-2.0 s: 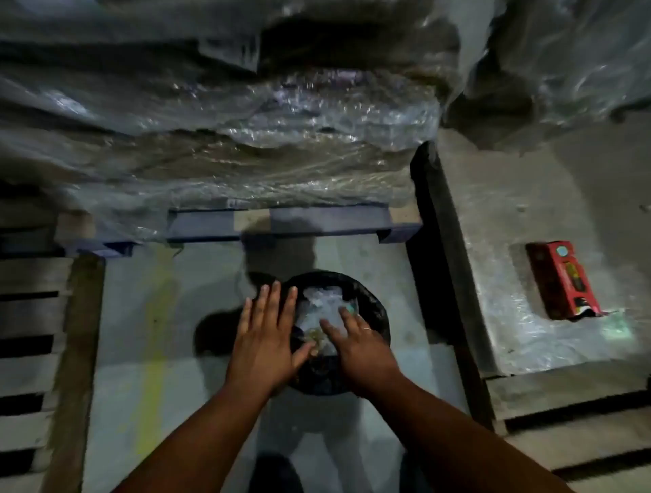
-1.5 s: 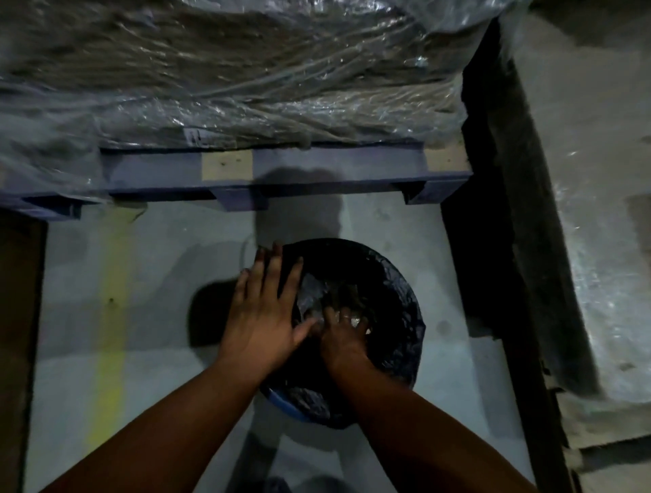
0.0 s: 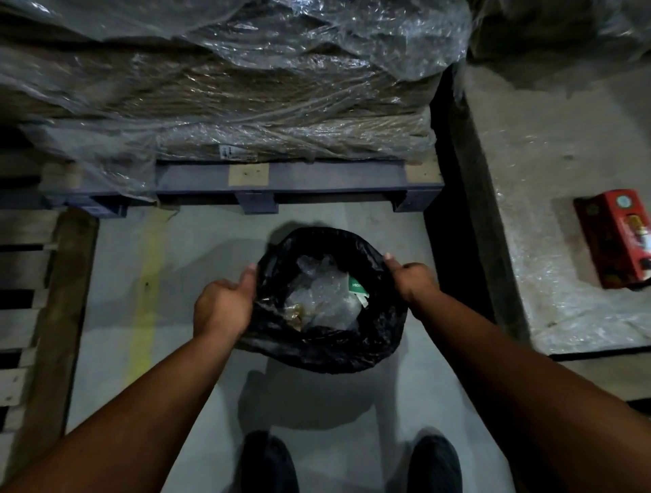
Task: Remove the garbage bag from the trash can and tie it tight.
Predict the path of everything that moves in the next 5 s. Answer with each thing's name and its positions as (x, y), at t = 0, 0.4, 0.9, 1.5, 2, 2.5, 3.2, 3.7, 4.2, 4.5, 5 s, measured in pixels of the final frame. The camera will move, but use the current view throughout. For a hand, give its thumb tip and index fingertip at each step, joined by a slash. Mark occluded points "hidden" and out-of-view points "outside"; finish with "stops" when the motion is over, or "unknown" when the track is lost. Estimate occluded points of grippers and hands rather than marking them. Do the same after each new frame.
filled black garbage bag: (325, 300) (321, 290) (321, 290) (342, 291) (328, 290) (333, 303) (345, 312) (332, 306) (327, 307) (329, 309) (324, 311)
left hand: (251, 268)/(244, 303) (244, 280)/(230, 275) (233, 300)/(229, 297) (293, 264)/(265, 206) (291, 301)/(306, 233) (265, 326)/(259, 324) (323, 245)/(351, 238) (361, 307)/(359, 323) (328, 312)/(320, 313) (320, 298)/(310, 285) (313, 301)/(316, 308)
right hand: (383, 254)/(393, 279) (395, 242)/(395, 242) (370, 230)/(367, 233) (406, 247)/(420, 256) (348, 332)/(341, 243) (414, 293)/(410, 286) (378, 354)/(380, 353) (360, 343)/(350, 344) (316, 280)/(311, 280) (320, 290)/(318, 287) (318, 299)/(321, 302)

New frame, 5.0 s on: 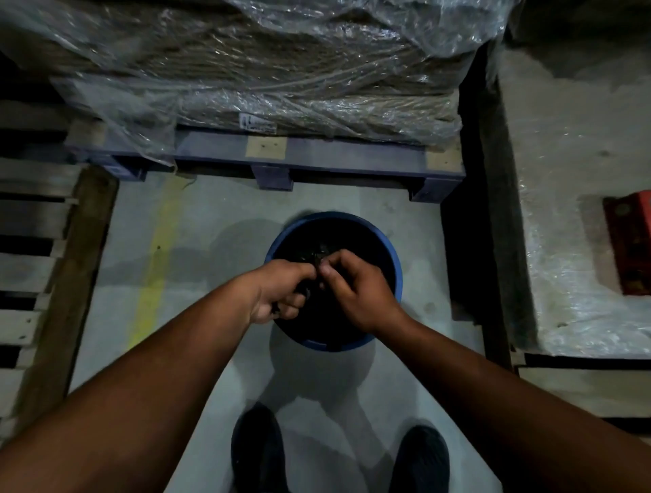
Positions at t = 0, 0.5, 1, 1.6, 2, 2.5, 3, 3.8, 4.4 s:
filled black garbage bag: (325, 283) (332, 279) (326, 280) (329, 282) (334, 277) (331, 288) (340, 258) outside outside
left hand: (316, 273)/(317, 279) (326, 260)/(329, 280) (297, 247)/(293, 247) (279, 281)/(280, 273) (304, 266)/(296, 247) (327, 267)/(309, 259) (341, 229)/(326, 231) outside outside
right hand: (321, 270)/(323, 273) (311, 304)/(314, 280) (340, 264)/(342, 267) (397, 264)/(393, 260) (364, 242)/(376, 245) (329, 287)/(353, 282) (343, 254)/(372, 249) outside outside

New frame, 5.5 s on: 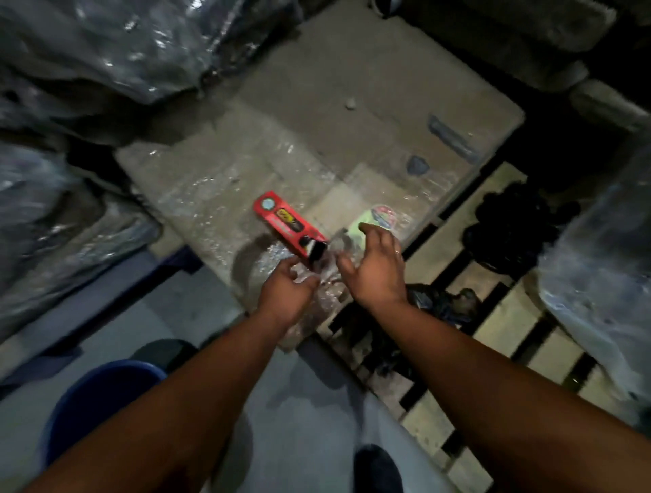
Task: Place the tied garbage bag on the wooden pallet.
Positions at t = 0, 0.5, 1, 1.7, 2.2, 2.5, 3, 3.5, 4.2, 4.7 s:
red garbage bag box: (291, 228) (282, 227) outside hidden hidden hidden hidden hidden hidden (196, 202)
left hand: (322, 275)/(303, 260) (245, 316)/(219, 285) outside unknown
right hand: (341, 254)/(361, 230) (291, 260)/(302, 233) outside unknown

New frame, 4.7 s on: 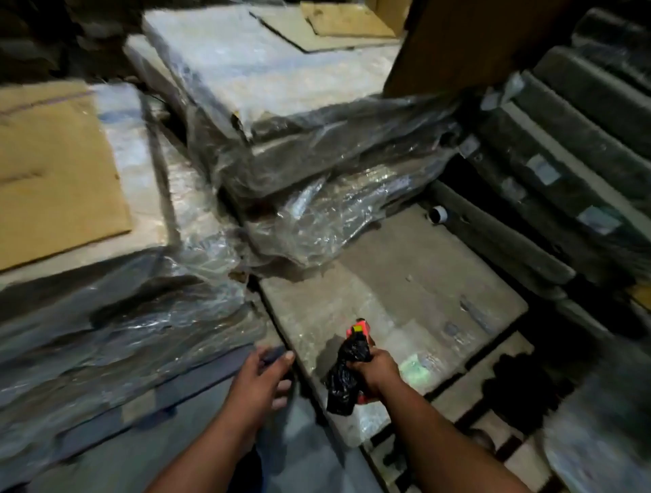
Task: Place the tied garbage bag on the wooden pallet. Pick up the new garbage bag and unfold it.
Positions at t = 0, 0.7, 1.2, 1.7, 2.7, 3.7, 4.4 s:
new black garbage bag: (346, 376) (306, 344) outside hidden hidden outside outside
left hand: (291, 356)/(282, 348) (292, 328)/(286, 315) outside unknown
right hand: (345, 367)/(349, 358) (309, 344)/(306, 328) outside unknown

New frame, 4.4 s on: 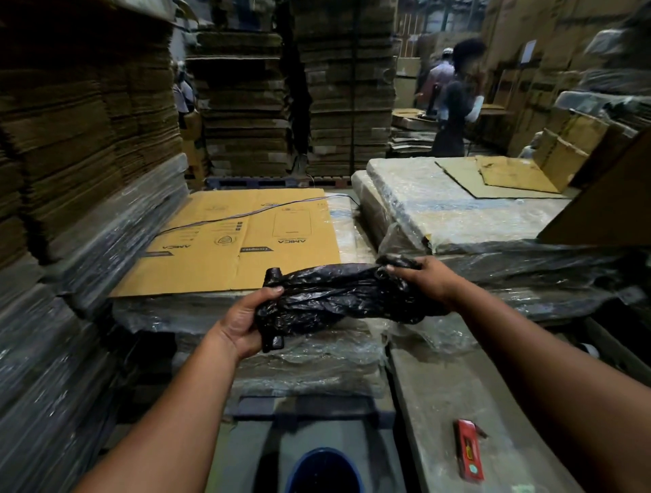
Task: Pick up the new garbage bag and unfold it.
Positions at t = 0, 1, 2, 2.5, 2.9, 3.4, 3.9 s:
new black garbage bag: (351, 295) (394, 331) (430, 389) (443, 396) (429, 357) (406, 338) (393, 266)
roll of black garbage bags: (272, 309) (369, 288) (496, 435) (497, 433) (506, 446) (527, 474) (527, 474)
left hand: (286, 293)/(302, 294) (372, 262)/(388, 268) (424, 376)/(432, 364) (435, 392)/(430, 360) (427, 375)/(422, 361) (355, 369)/(343, 364) (383, 220)/(378, 235)
right hand: (386, 271)/(395, 282) (376, 253)/(376, 262) (487, 434)/(496, 449) (493, 417)/(491, 425) (454, 347)/(451, 352) (490, 228)/(485, 231) (452, 226)/(468, 223)

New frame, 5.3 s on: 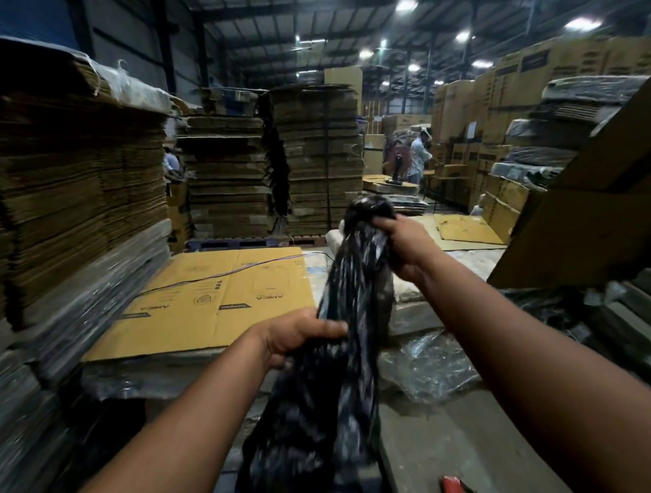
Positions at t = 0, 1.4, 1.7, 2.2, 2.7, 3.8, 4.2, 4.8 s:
new black garbage bag: (336, 361) (352, 329) (357, 326) (338, 311) (325, 316) (309, 329) (301, 383) outside
left hand: (354, 337)/(360, 333) (243, 290)/(242, 294) (302, 233)/(313, 279) (337, 266)/(343, 257) (263, 272)/(269, 270) (238, 291)/(236, 250) (237, 377)/(216, 348) outside
right hand: (370, 225)/(363, 218) (348, 248)/(357, 262) (333, 246)/(346, 261) (330, 266)/(342, 266) (410, 290)/(409, 288) (357, 349)/(363, 335) (369, 431)/(371, 410) outside

